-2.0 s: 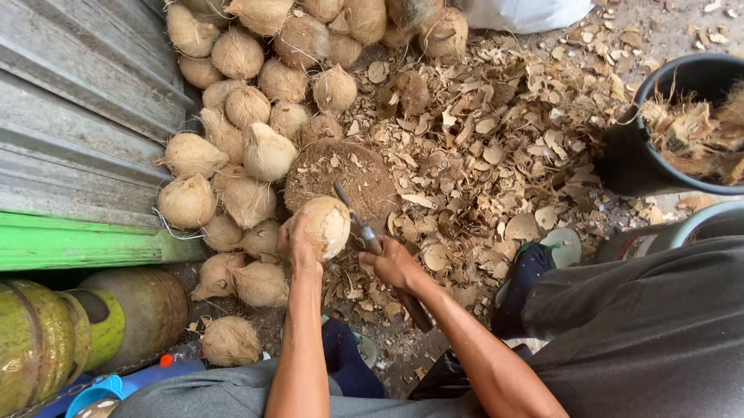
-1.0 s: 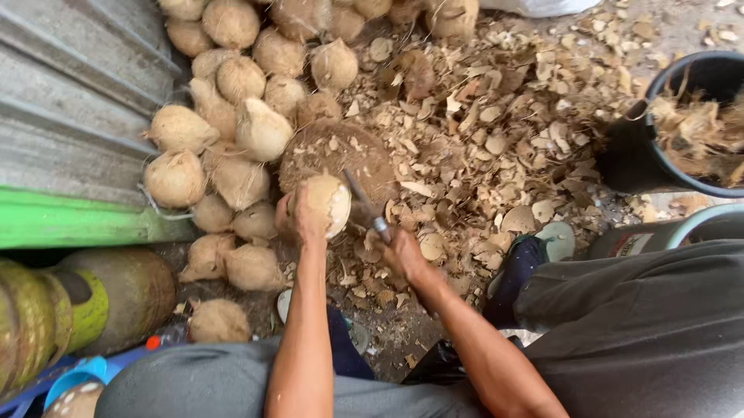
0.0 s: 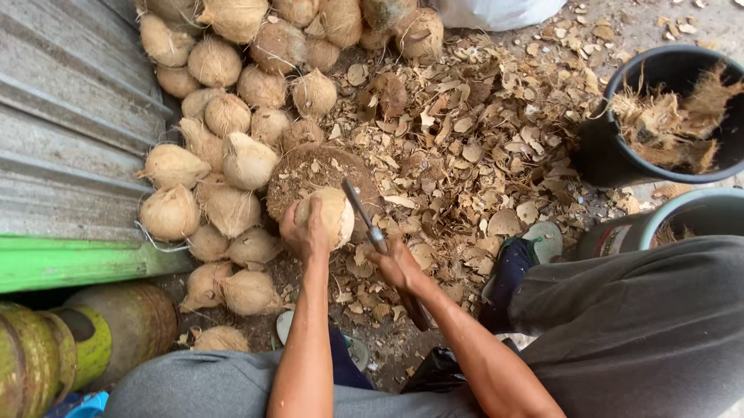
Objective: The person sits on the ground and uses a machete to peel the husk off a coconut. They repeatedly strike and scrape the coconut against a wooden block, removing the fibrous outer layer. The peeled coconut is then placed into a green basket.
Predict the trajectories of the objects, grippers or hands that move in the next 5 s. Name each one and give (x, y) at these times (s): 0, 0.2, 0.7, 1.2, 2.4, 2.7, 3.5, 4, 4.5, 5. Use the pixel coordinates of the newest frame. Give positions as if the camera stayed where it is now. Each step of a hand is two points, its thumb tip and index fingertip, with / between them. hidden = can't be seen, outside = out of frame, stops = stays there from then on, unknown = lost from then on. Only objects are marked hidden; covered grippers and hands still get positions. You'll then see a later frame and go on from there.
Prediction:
partly shelled coconut: (325, 218) (320, 226) (313, 216) (318, 211) (309, 227) (317, 222) (320, 220) (314, 216) (309, 223) (317, 222)
wooden-handled machete: (378, 238) (374, 244) (379, 218) (383, 222) (375, 233) (378, 224) (381, 219) (362, 240) (370, 239) (379, 227)
left hand: (315, 206)/(304, 208) (300, 209)/(298, 215) (295, 194)/(295, 196) (303, 179)/(306, 189) (296, 205)/(284, 206) (305, 205)/(295, 204) (303, 197)/(302, 205) (302, 193)/(302, 200) (295, 199)/(295, 204) (305, 198)/(293, 206)
right hand: (365, 257)/(373, 267) (364, 267)/(375, 277) (370, 240)/(377, 250) (361, 230)/(377, 246) (368, 245)/(378, 251) (367, 244)/(384, 259) (364, 245)/(373, 257) (349, 242)/(360, 255) (366, 247)/(373, 256) (361, 245)/(372, 255)

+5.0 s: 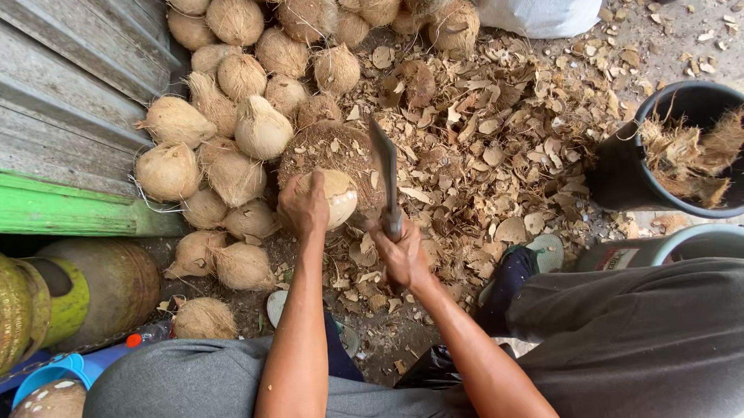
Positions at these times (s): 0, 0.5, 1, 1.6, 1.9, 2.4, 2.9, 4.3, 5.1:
partly shelled coconut: (327, 199) (316, 202) (319, 198) (319, 205) (321, 205) (310, 212) (325, 201) (336, 186) (336, 188)
wooden-handled machete: (392, 214) (382, 229) (390, 210) (379, 229) (390, 224) (371, 234) (381, 227) (391, 219) (386, 227)
left hand: (319, 171)/(302, 178) (311, 178)/(294, 180) (302, 173)/(303, 178) (304, 176)/(309, 187) (306, 179)/(311, 193) (300, 178)/(292, 185) (320, 184)/(301, 178) (331, 157)/(326, 162) (325, 156)/(323, 164)
right hand: (371, 230)/(380, 241) (369, 241)/(375, 237) (381, 231)/(389, 240) (364, 235)/(374, 253) (367, 234)/(372, 248) (369, 245)/(369, 243) (366, 252)/(375, 259) (385, 225)/(387, 231) (374, 237)/(383, 251)

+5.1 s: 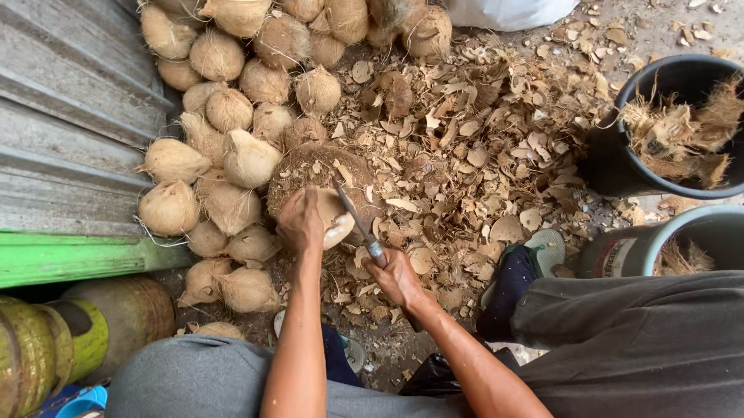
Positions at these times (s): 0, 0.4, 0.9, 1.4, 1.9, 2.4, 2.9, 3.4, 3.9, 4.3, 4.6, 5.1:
partly shelled coconut: (323, 218) (318, 220) (312, 239) (313, 222) (310, 224) (304, 228) (307, 224) (313, 211) (316, 209) (313, 204) (316, 206) (309, 203)
wooden-handled machete: (375, 251) (372, 242) (369, 269) (363, 242) (368, 243) (361, 250) (373, 246) (371, 241) (368, 237) (361, 233) (368, 229) (361, 224)
left hand: (308, 190)/(308, 196) (307, 197)/(302, 202) (288, 201)/(291, 202) (296, 209)/(290, 207) (290, 218)/(282, 219) (283, 212)/(283, 214) (287, 209)/(281, 212) (293, 187)/(298, 191) (297, 175)/(303, 195) (296, 173)/(301, 194) (295, 175)/(303, 193) (289, 197)/(298, 205)
right hand: (365, 262)/(375, 274) (363, 258)/(366, 247) (362, 272)/(361, 268) (360, 264)/(362, 264) (358, 261)/(368, 266) (346, 261)/(354, 270) (361, 261)/(365, 265) (363, 250)/(365, 260) (357, 244)/(362, 256) (349, 240)/(362, 255) (358, 234)/(362, 247) (354, 249)/(361, 249)

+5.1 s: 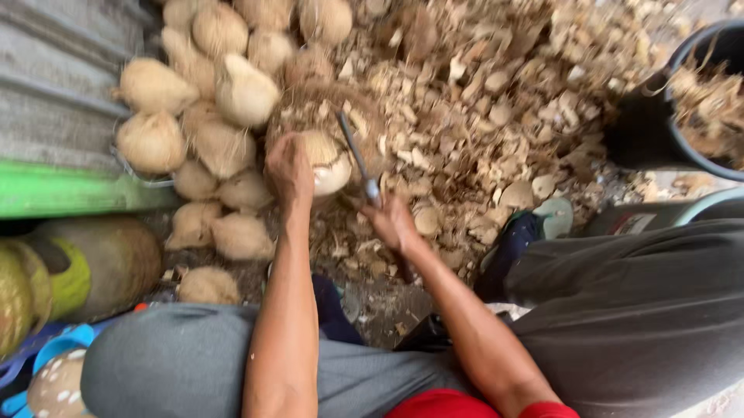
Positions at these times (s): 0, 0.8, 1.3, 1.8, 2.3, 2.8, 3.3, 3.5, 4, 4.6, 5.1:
partly shelled coconut: (320, 163) (321, 188) (314, 188) (314, 188) (324, 200) (324, 192) (327, 197) (324, 195) (323, 190) (325, 199) (323, 189)
wooden-handled machete: (372, 190) (380, 217) (364, 219) (376, 215) (382, 220) (388, 217) (389, 224) (391, 224) (394, 214) (390, 229) (390, 208)
left hand: (298, 154)/(307, 164) (299, 159)/(293, 164) (298, 164)/(289, 167) (299, 165)/(293, 171) (311, 168)/(306, 176) (308, 163)/(316, 169) (306, 170)/(314, 175) (303, 162)/(308, 167) (302, 161)/(307, 166) (297, 170)/(303, 174) (316, 163)/(306, 161)
right hand: (362, 216)/(369, 217) (365, 228)/(372, 242) (358, 232)/(361, 239) (364, 230)/(376, 235) (371, 235)/(373, 230) (373, 233)/(387, 248) (373, 239)/(376, 250) (375, 228)/(380, 239) (375, 234)/(379, 244) (372, 238)/(377, 247) (383, 227)/(388, 218)

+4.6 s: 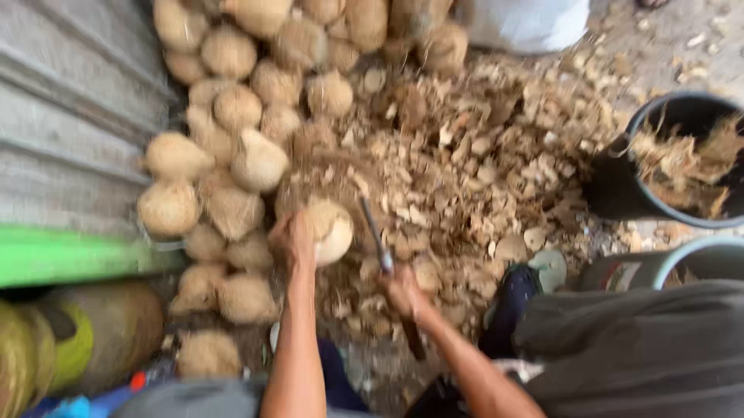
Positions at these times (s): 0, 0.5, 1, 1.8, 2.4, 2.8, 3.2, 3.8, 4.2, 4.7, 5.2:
partly shelled coconut: (322, 232) (322, 223) (317, 223) (319, 214) (320, 218) (318, 222) (323, 222) (311, 231) (308, 238) (312, 223) (317, 216)
wooden-handled machete: (386, 261) (386, 241) (388, 245) (374, 245) (382, 240) (390, 240) (376, 249) (363, 259) (373, 265) (390, 243) (385, 239)
left hand: (295, 205)/(301, 209) (316, 198)/(305, 196) (300, 197)/(301, 204) (301, 191)/(306, 204) (304, 195)/(299, 199) (303, 198)/(304, 224) (310, 198)/(301, 198) (325, 213)/(299, 208) (309, 224)/(288, 212) (300, 197)/(299, 202) (303, 191)/(307, 198)
right hand: (369, 270)/(373, 279) (380, 258)/(384, 250) (375, 261)/(379, 260) (366, 247)/(368, 269) (366, 255)/(375, 270) (372, 260)/(379, 277) (360, 266)/(371, 277) (352, 273)/(362, 283) (359, 279)/(377, 287) (384, 258)/(388, 254) (370, 257)/(379, 272)

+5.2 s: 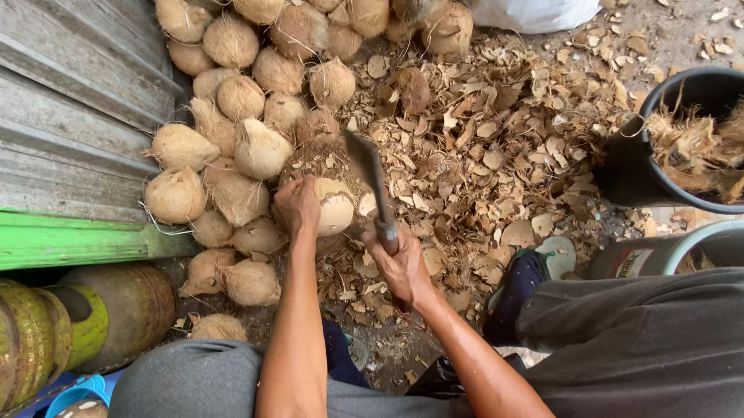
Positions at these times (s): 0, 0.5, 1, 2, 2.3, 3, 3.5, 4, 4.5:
partly shelled coconut: (322, 207) (325, 203) (323, 202) (322, 222) (322, 218) (309, 227) (325, 216) (321, 213) (325, 207)
wooden-handled machete: (386, 226) (379, 230) (375, 228) (389, 239) (382, 244) (370, 250) (386, 234) (375, 246) (385, 229)
left hand: (308, 182)/(312, 190) (311, 178)/(316, 192) (312, 174)/(315, 185) (306, 201)/(303, 198) (305, 201)/(302, 199) (291, 207)/(271, 210) (302, 190)/(304, 192) (306, 188)/(311, 190) (309, 189)/(309, 194)
right hand: (372, 245)/(381, 259) (369, 233)/(364, 246) (364, 236)/(375, 252) (369, 245)/(377, 262) (363, 251)/(377, 266) (367, 267)/(376, 272) (367, 245)/(377, 257) (364, 260)/(373, 268) (371, 242)/(377, 249)

